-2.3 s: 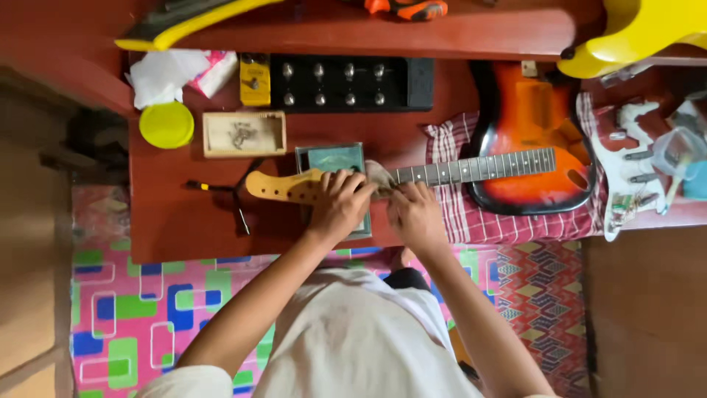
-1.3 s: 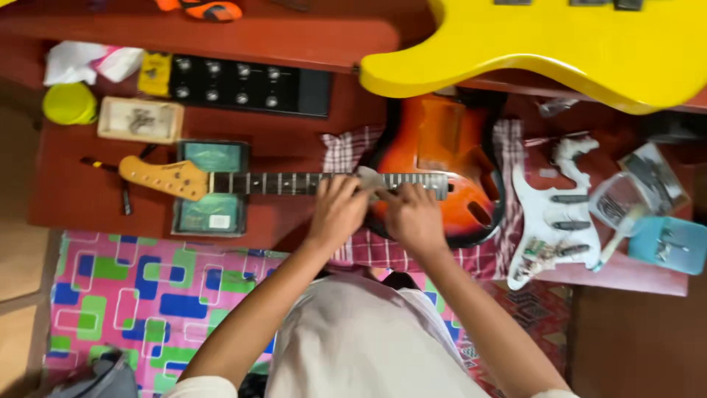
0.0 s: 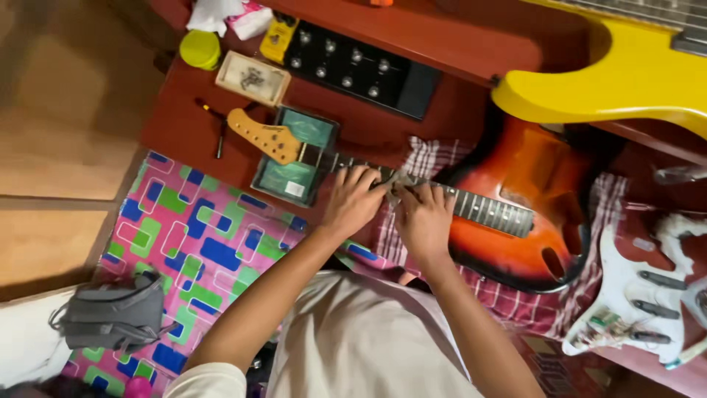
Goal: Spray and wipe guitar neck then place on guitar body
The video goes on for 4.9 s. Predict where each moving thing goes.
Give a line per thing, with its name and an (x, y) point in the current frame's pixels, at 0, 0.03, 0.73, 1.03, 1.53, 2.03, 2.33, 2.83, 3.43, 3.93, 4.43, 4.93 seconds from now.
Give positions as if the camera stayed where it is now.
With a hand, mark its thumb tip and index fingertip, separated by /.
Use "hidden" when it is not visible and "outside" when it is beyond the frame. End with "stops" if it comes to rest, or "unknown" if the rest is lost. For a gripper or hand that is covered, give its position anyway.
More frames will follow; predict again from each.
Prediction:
small gray wiping cloth: (398, 186) (388, 180) (259, 128) (246, 121) (267, 181) (317, 186) (338, 185) (362, 209) (360, 193) (361, 190) (366, 218) (471, 253)
left hand: (382, 193)/(386, 190) (371, 190)/(375, 187) (234, 127)/(240, 123) (215, 117)/(221, 114) (250, 165)/(260, 162) (313, 170)/(316, 158) (341, 181)/(345, 168) (357, 195)/(359, 194) (359, 161)/(358, 185) (358, 157)/(357, 175) (363, 204)/(363, 190) (451, 237)/(471, 220)
right hand: (405, 204)/(399, 187) (394, 201)/(389, 185) (245, 149)/(246, 143) (237, 143)/(240, 140) (246, 176)/(280, 162) (317, 193)/(339, 185) (358, 205)/(382, 197) (409, 204)/(411, 171) (407, 203)/(409, 177) (406, 201)/(408, 175) (366, 221)/(365, 177) (470, 264)/(487, 265)

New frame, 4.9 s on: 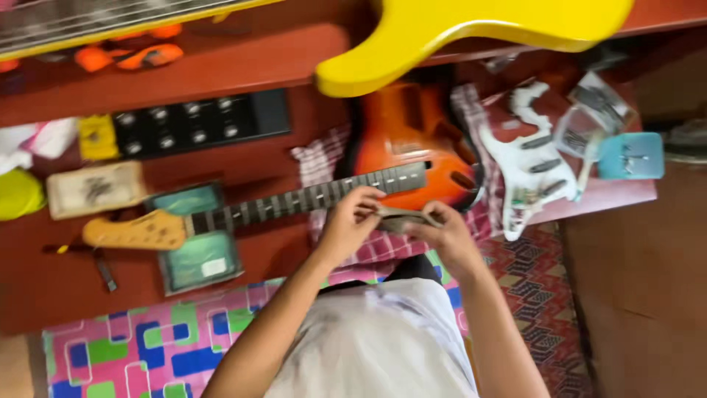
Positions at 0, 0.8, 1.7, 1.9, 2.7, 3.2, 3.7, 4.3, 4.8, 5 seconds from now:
guitar neck with wooden headstock: (260, 210) (260, 210) (271, 208) (264, 206) (183, 248) (198, 270) (204, 246) (213, 245) (225, 246) (225, 259)
sunburst guitar body: (414, 144) (414, 144) (414, 144) (414, 144) (414, 144) (414, 144) (409, 153) (402, 154) (401, 167) (389, 190)
small gray wiping cloth: (400, 218) (560, 104) (546, 107) stops
left hand: (376, 217)/(382, 193) (483, 193)/(501, 187) (303, 197)/(302, 200) (273, 184)/(285, 175) (172, 247)/(210, 246) (170, 276)/(204, 278) (183, 252)/(211, 248) (172, 253)/(200, 250) (169, 258)/(199, 256) (158, 280)/(188, 277)
right hand: (404, 230)/(417, 221) (577, 87)/(573, 81) (424, 195)/(419, 176) (401, 197)/(409, 150) (352, 260)/(337, 220) (322, 152)/(318, 133) (320, 85)/(334, 52) (298, 101)/(324, 70) (295, 136)/(306, 71) (278, 181)/(281, 108)

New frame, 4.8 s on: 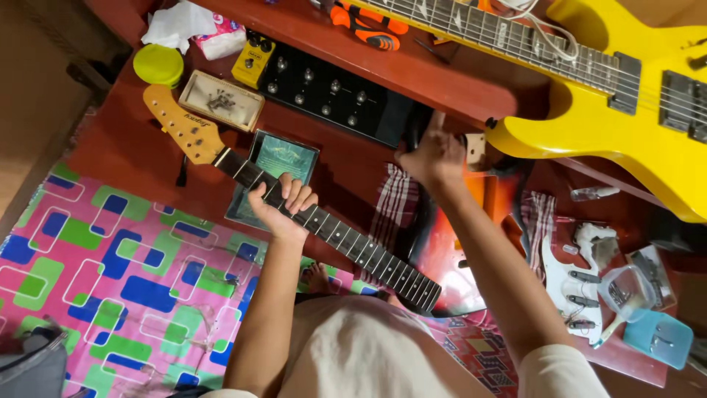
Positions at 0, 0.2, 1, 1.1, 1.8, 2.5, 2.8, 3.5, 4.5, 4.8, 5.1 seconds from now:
guitar neck with wooden headstock: (289, 205) (283, 218) (171, 254) (147, 246) (129, 204) (224, 178) (215, 150) (176, 196) (198, 123) (205, 123) (200, 116)
sunburst guitar body: (473, 227) (466, 237) (423, 232) (429, 232) (423, 224) (424, 230) stops
left hand: (261, 186)/(281, 199) (245, 198)/(266, 210) (106, 239)/(147, 247) (86, 226)/(131, 237) (79, 195)/(127, 198) (155, 157)/(198, 167) (124, 130)/(181, 121) (137, 189)/(181, 190) (184, 107)/(207, 116) (192, 106)/(213, 116) (194, 104)/(215, 114)
right hand: (403, 152)/(447, 110) (384, 178)/(423, 125) (320, 227)/(325, 184) (326, 212)/(322, 191) (321, 254)/(299, 215) (336, 254)/(312, 219) (333, 268)/(308, 228) (366, 256)/(378, 223) (361, 221)/(387, 207) (366, 229)/(389, 211) (352, 208)/(375, 191)

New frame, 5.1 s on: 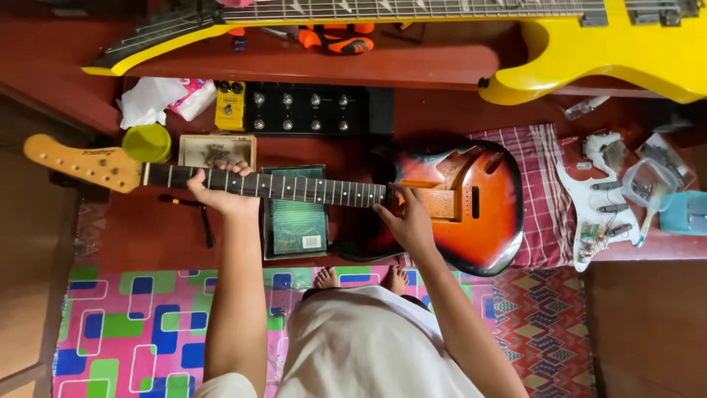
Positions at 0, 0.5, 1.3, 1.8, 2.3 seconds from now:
guitar neck with wooden headstock: (215, 180) (225, 183) (234, 184) (232, 182) (237, 185)
left hand: (199, 169)/(219, 171) (213, 169)/(232, 174) (231, 179)/(244, 184) (234, 175)/(249, 175) (260, 193)/(251, 189)
right hand: (375, 208)/(389, 184) (381, 204)/(393, 187) (387, 214)/(392, 192) (390, 215)/(389, 190) (370, 245)/(393, 195)

